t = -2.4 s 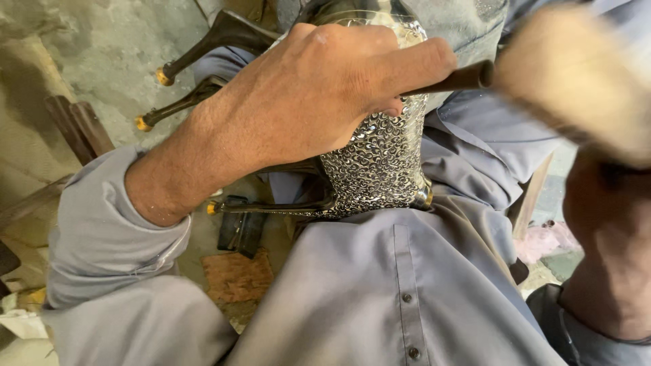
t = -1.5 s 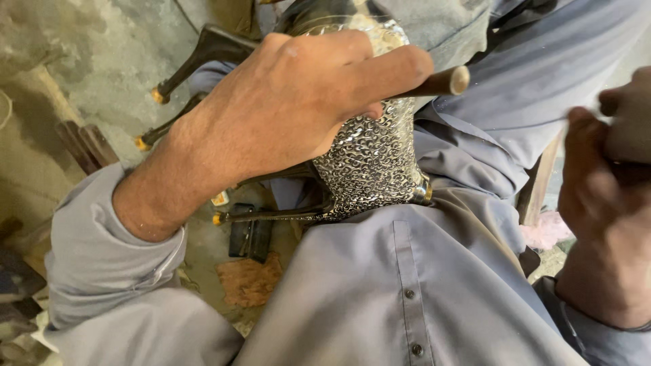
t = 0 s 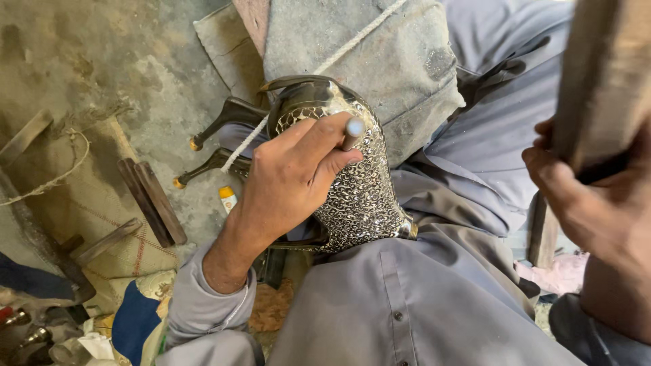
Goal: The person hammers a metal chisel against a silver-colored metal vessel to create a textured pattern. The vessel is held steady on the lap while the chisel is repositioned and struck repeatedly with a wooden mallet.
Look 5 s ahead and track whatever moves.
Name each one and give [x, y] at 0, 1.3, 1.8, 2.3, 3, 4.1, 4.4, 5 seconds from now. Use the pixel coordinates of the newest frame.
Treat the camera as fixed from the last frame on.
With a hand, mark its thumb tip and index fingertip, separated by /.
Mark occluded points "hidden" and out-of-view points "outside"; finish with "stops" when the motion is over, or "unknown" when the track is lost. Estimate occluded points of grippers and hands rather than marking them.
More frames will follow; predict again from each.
metal chisel: [351, 136] [350, 140] [233, 120] [280, 36] [328, 47] [348, 61] [373, 63] [368, 69]
wooden bar mallet: [602, 91] [500, 126] [620, 101] [640, 20] outside outside outside outside
left hand: [363, 157]/[353, 117] [351, 157]/[349, 128] [277, 128]/[242, 111] [319, 69]/[289, 35] [354, 83]/[333, 53] [362, 89]/[340, 43] [365, 94]/[360, 58] [359, 96]/[359, 62]
right hand: [528, 150]/[552, 124] [567, 157]/[570, 104] [574, 135]/[607, 127] [584, 76]/[631, 23] outside [526, 24]/outside outside outside

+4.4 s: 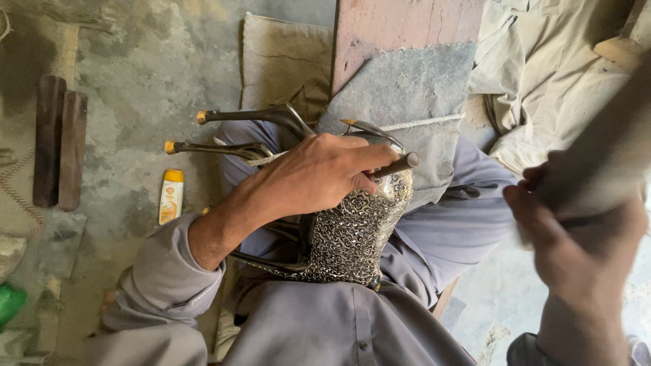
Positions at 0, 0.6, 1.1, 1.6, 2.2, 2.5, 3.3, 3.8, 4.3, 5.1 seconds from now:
metal chisel: [393, 168] [389, 170] [375, 150] [370, 158] [361, 161] [363, 158] [359, 141] [359, 135] [336, 142] [340, 142]
wooden bar mallet: [600, 158] [493, 172] [582, 165] [485, 146] [472, 153] [537, 134] [480, 115] [537, 79] [398, 103] [464, 85]
left hand: [375, 184]/[388, 161] [371, 183]/[387, 164] [374, 181]/[379, 144] [368, 182]/[373, 156] [360, 184]/[357, 158] [360, 184]/[363, 152] [362, 172]/[355, 145] [358, 169]/[351, 144] [343, 170]/[335, 151] [344, 172]/[340, 153]
right hand: [509, 190]/[546, 169] [521, 195]/[538, 167] [509, 170]/[523, 146] [521, 163]/[531, 123] [518, 168]/[536, 121] [517, 178]/[519, 130] [543, 139]/[525, 102] [479, 131]/[502, 122] [452, 135]/[465, 112] [451, 141]/[482, 106]

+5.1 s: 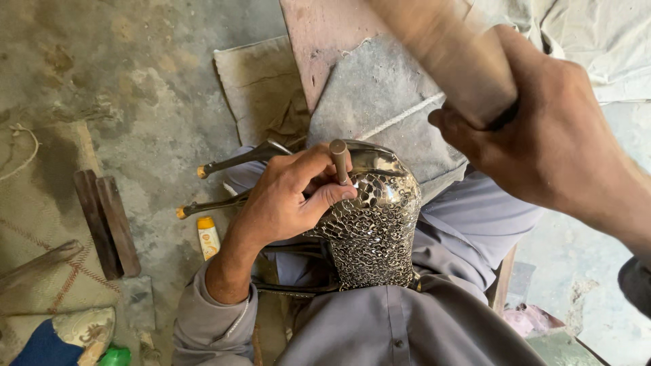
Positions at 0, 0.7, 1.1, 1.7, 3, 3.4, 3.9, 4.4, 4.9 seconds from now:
metal chisel: [341, 164] [340, 147] [323, 138] [321, 143] [329, 144] [331, 142] [329, 137] [350, 123] [343, 128]
wooden bar mallet: [458, 61] [417, 68] [426, 38] [368, 57] [396, 47] [408, 47] [425, 56] outside [429, 12]
left hand: [354, 193]/[345, 173] [356, 183]/[345, 160] [356, 164]/[337, 140] [354, 162]/[331, 150] [360, 166]/[338, 149] [361, 167]/[339, 149] [360, 162]/[338, 148] [370, 157]/[355, 137] [361, 161]/[346, 139]
right hand: [460, 126]/[485, 79] [472, 127]/[483, 86] [490, 102]/[493, 15] [450, 66]/[423, 46] [465, 51]/[439, 30] [482, 43]/[452, 26] [477, 38]/[448, 14] [469, 67]/outside [456, 53]/[442, 25]

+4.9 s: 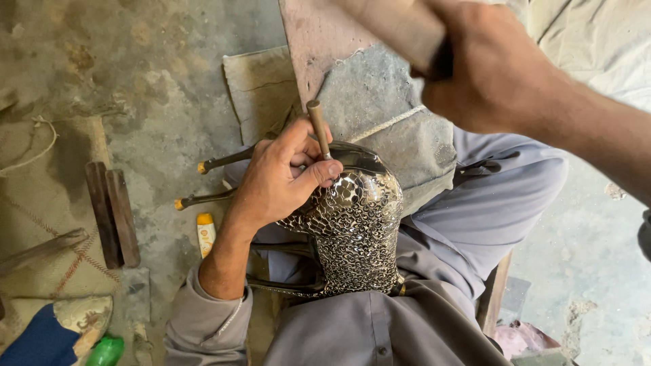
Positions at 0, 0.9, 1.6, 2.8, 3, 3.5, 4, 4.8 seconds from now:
metal chisel: [320, 131] [320, 134] [325, 125] [331, 130] [331, 132] [333, 131] [339, 132] [371, 126]
wooden bar mallet: [402, 25] [403, 76] [422, 43] [427, 84] [426, 92] [411, 61] [428, 100] [540, 94]
left hand: [337, 162]/[324, 141] [335, 168]/[325, 146] [339, 162]/[330, 139] [340, 166]/[335, 141] [340, 167]/[335, 142] [340, 168]/[339, 140] [342, 164]/[344, 141] [362, 161]/[356, 136]
right hand: [428, 64]/[414, 38] [438, 81]/[417, 63] [445, 100]/[444, 60] [457, 103]/[447, 72] [460, 108]/[448, 76] [469, 113]/[460, 74] [478, 121]/[465, 83] [507, 160]/[510, 128]

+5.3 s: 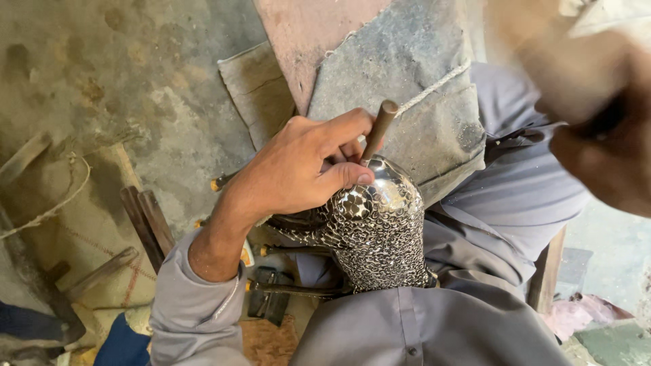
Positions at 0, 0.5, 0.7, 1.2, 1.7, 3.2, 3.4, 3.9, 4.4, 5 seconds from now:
metal chisel: [377, 132] [372, 138] [373, 139] [379, 141] [391, 140] [312, 143] [317, 155] [334, 173] [325, 173] [317, 180]
wooden bar mallet: [565, 66] [508, 93] [509, 87] [605, 83] [555, 110] [561, 230] [568, 227] [605, 168] [510, 81] [447, 60]
left hand: [372, 176]/[366, 140] [364, 173]/[358, 154] [366, 174]/[357, 152] [366, 176]/[360, 151] [372, 176]/[376, 140] [336, 183]/[313, 158] [339, 198]/[323, 163] [353, 210]/[329, 183] [352, 206]/[327, 179] [341, 210]/[321, 187]
right hand: [582, 116]/[559, 68] [537, 125]/[538, 64] [548, 133]/[547, 71] [559, 153]/[551, 125] [573, 184]/[572, 165] [529, 236]/[557, 225] [530, 232]/[561, 221] [554, 230]/[593, 189] [544, 148]/[533, 87] [537, 122]/[495, 68]

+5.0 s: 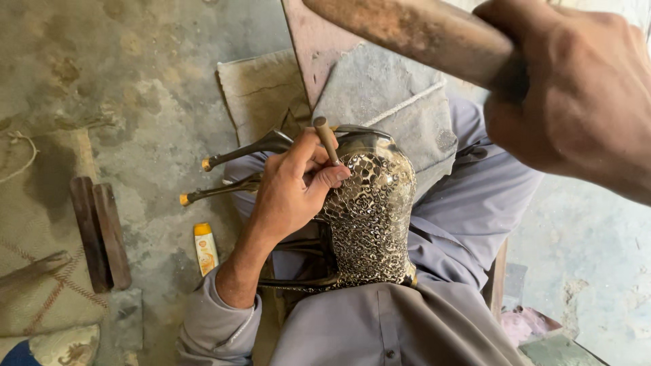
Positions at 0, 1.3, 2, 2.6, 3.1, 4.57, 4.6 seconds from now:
metal chisel: [329, 142] [341, 145] [349, 132] [320, 149] [318, 155] [328, 148] [328, 148]
wooden bar mallet: [448, 43] [454, 104] [533, 49] [440, 73] [401, 85] [429, 90] [422, 80]
left hand: [348, 169]/[330, 151] [356, 172]/[343, 148] [360, 164]/[347, 140] [347, 168]/[326, 155] [342, 172]/[323, 160] [347, 175]/[331, 156] [347, 174]/[332, 157]
right hand: [507, 88]/[480, 50] [528, 113]/[495, 67] [540, 100]/[511, 55] [493, 92]/[469, 62] [468, 72]/[427, 45] [496, 94]/[459, 51] [496, 96]/[460, 52]

